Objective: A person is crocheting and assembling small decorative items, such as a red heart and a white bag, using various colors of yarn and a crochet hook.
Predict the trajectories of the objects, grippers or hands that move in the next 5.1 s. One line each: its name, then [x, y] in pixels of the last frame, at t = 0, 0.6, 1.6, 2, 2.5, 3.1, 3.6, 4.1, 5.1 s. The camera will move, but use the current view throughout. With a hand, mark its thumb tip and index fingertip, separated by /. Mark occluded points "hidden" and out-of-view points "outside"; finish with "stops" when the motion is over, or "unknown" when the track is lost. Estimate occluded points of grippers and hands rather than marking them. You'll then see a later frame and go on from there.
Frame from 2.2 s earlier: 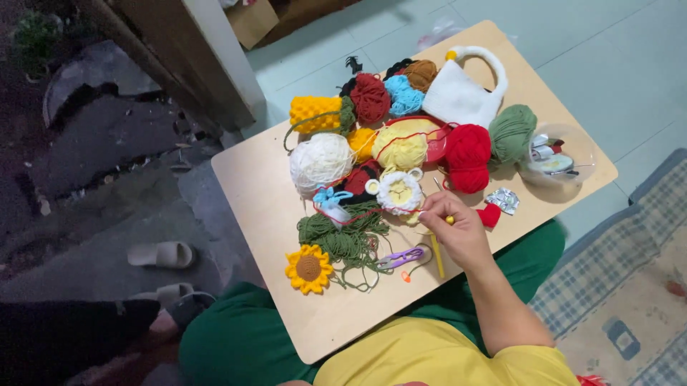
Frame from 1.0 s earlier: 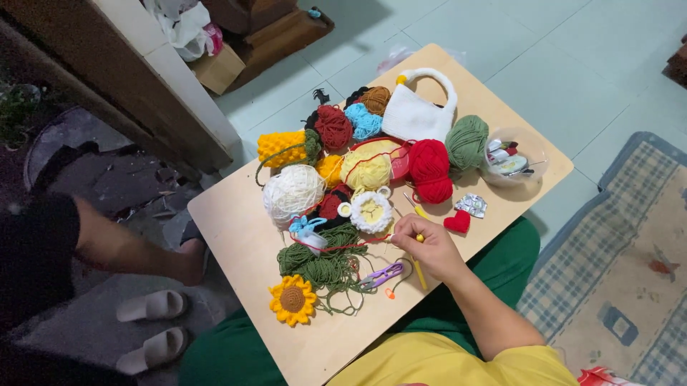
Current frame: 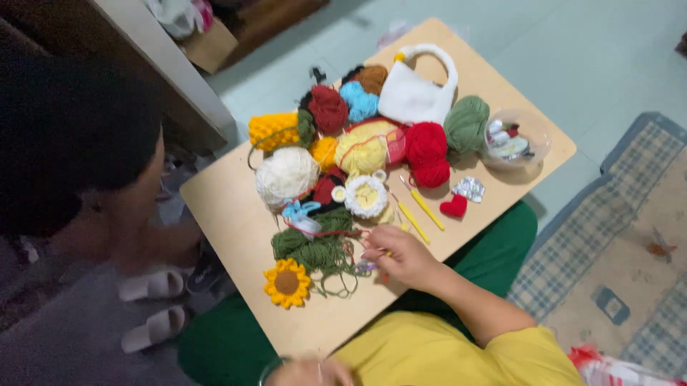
white crocheted swan bag: [414, 92] [414, 92] [416, 92] [383, 178] [338, 223] [326, 215] [323, 211] [332, 220] [344, 217]
yellow crochet hook: [386, 253] hidden hidden [462, 130] [407, 205] [387, 213] [376, 218] [392, 268] [470, 216]
red yarn strand: [338, 233] [362, 295] [353, 147] stops
left hand: [314, 361]/[347, 383] [356, 300]/[366, 295] [312, 257]/[296, 226] [366, 246]/[309, 173] [312, 244]/[309, 213] [285, 173]/[253, 147] [244, 177]/[234, 149] [265, 164]/[285, 152] [321, 222]/[316, 202]
right hand: [366, 252]/[379, 256] [383, 295]/[378, 294] [444, 64]/[458, 56] [435, 131]/[406, 116] [379, 204]/[388, 185] [387, 208]/[378, 200] [358, 227]/[358, 220] [371, 236]/[367, 235] [442, 215]/[460, 194]

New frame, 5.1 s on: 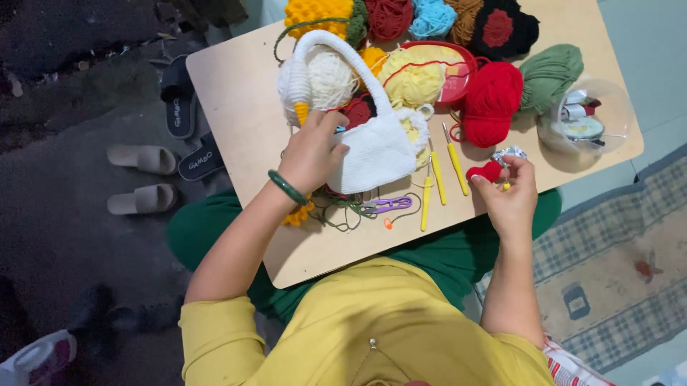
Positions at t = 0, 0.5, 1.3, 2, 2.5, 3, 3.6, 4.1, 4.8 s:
white crocheted swan bag: [371, 148] [360, 151] [349, 162] [364, 154] [360, 160] [354, 149] [354, 144] [363, 113] [421, 69]
small red crocheted heart: [485, 173] [398, 162] [358, 146] [392, 132] [389, 145] [389, 149] [384, 146] [394, 140] [415, 119]
yellow crochet hook: [505, 187] [435, 169] [391, 149] [430, 135] [431, 146] [428, 152] [432, 149] [433, 145] [439, 130]
left hand: [344, 146]/[345, 121] [345, 140]/[347, 132] [350, 156]/[354, 133] [376, 103]/[369, 119] [386, 127]/[382, 116] [383, 141]/[389, 131] [396, 169]/[406, 123] [375, 142]/[398, 79] [371, 105]/outside
right hand: [474, 177]/[503, 160] [401, 170]/[405, 144] [360, 147]/[366, 133] [394, 134]/[408, 114] [394, 148]/[408, 122] [390, 154]/[409, 121] [395, 148]/[402, 123] [392, 151]/[398, 127] [396, 127]/[405, 102]

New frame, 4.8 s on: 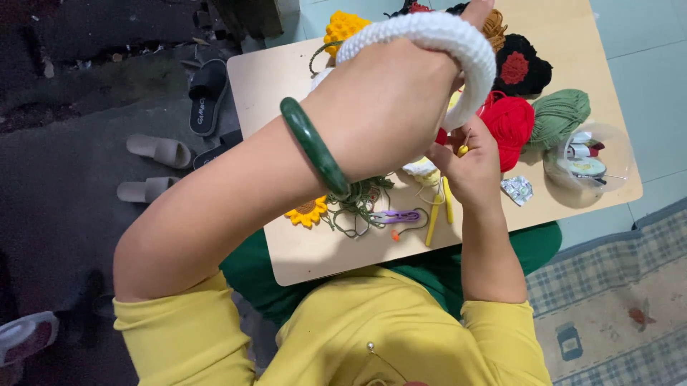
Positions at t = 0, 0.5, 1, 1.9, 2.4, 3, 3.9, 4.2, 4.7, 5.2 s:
white crocheted swan bag: [456, 91] [453, 89] [446, 119] [463, 90] [457, 123] [553, 135] [498, 69] [504, 66] [511, 78] [525, 99]
small red crocheted heart: [441, 136] [436, 171] [445, 182] [456, 152] [473, 159] [484, 165] hidden hidden [405, 188] [425, 193]
yellow crochet hook: [463, 149] [465, 187] [462, 204] [483, 168] [506, 170] [500, 205] hidden hidden hidden hidden
left hand: [412, 115]/[484, 20] [494, 124]/[490, 102] [509, 129]/[513, 16] [466, 122]/[494, 7] [387, 125]/[460, 114] [482, 88]/[580, 71] [511, 93]/[562, 19] [513, 88]/[565, 17] [526, 85]/[563, 13] [510, 101]/[591, 34]
right hand: [424, 142]/[434, 120] [431, 178]/[439, 142] [444, 195]/[457, 170] [454, 158]/[456, 138] [483, 168]/[478, 150] [500, 176]/[499, 161] [409, 166]/[423, 185] [410, 163]/[420, 181] [412, 163]/[413, 188] [409, 157]/[411, 173]

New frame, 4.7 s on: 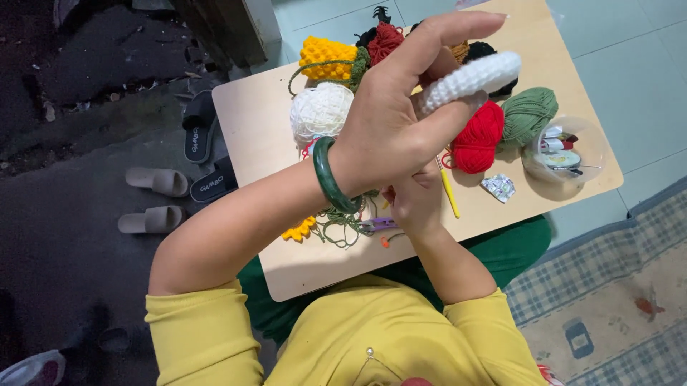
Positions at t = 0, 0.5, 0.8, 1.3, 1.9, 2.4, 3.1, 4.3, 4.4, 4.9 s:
white crocheted swan bag: [467, 84] [483, 101] [500, 111] [436, 159] [363, 171] [365, 175] stops
small red crocheted heart: [389, 195] [408, 198] [420, 199] [438, 201] [394, 169] [392, 170] [402, 171] [403, 173] [402, 175] [435, 170]
yellow crochet hook: hidden hidden hidden [468, 220] [422, 175] [420, 173] [416, 215] [428, 180] [429, 185] [461, 180]
left hand: [475, 89]/[490, 25] [464, 105]/[515, 41] [458, 95]/[524, 62] [424, 118]/[447, 77] [353, 75]/[330, 36] [334, 195]/[330, 187] [332, 191]/[313, 169] [334, 193]/[331, 192] [338, 193]/[331, 195] [359, 205]/[335, 211]
right hand: [393, 171]/[396, 194] [390, 165]/[393, 180] [390, 170]/[392, 181] [443, 211]/[463, 174] [400, 168]/[397, 163] [396, 165]/[397, 154] [414, 167]/[402, 163] [406, 175]/[409, 162] [407, 177]/[408, 166] [440, 167]/[445, 154]

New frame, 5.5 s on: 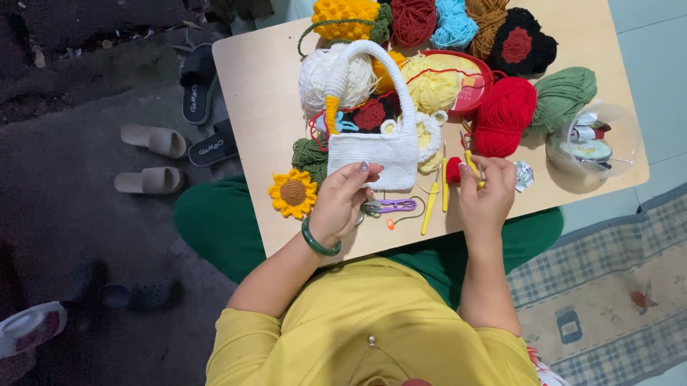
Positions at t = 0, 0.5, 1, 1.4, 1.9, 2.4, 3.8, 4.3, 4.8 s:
yellow crochet hook: [473, 167] [419, 197] [427, 208] [432, 209] [429, 204] [433, 208] [438, 228] [442, 230] [488, 228]
left hand: [366, 166]/[376, 167] [383, 186]/[391, 175] [398, 214]/[405, 189] [407, 224]/[414, 194] [385, 207]/[403, 184] [409, 235]/[414, 193] [406, 277]/[418, 211] [418, 273]/[431, 209] [411, 141]/[387, 154]
right hand: [465, 164]/[474, 159] [402, 176]/[391, 176] [418, 185]/[407, 185] [423, 189]/[416, 188] [415, 186]/[405, 184] [426, 186]/[415, 185] [426, 212]/[422, 220] [434, 211]/[424, 212] [479, 202]/[470, 223]

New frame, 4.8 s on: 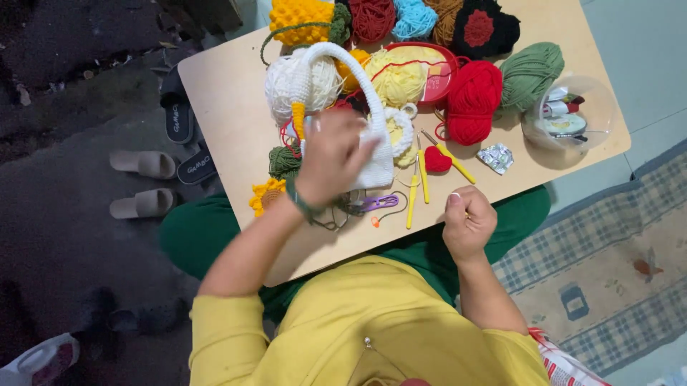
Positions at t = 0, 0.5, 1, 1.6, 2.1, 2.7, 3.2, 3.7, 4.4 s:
yellow crochet hook: [467, 217] [455, 212] [435, 123] [567, 90] [602, 55] [459, 130] [352, 185] [336, 190] [340, 182]
red yarn strand: [400, 63] [398, 58] [443, 92] [455, 82] [436, 76] [349, 126] [347, 127] [338, 128] [332, 133]
left hand: [378, 139]/[357, 155] [380, 62]/[372, 67] outside [351, 105]/[353, 117] [274, 135]/[270, 148] [300, 130]/[307, 135] [322, 149]/[324, 133] [307, 150]/[311, 136] [296, 140]/[302, 132]
right hand: [455, 192]/[450, 214] [437, 194]/[441, 208] [407, 101]/[414, 71] [659, 20]/[621, 22] outside [474, 165]/[490, 136] [350, 170]/[344, 152] [330, 166]/[315, 137] [330, 162]/[328, 141]

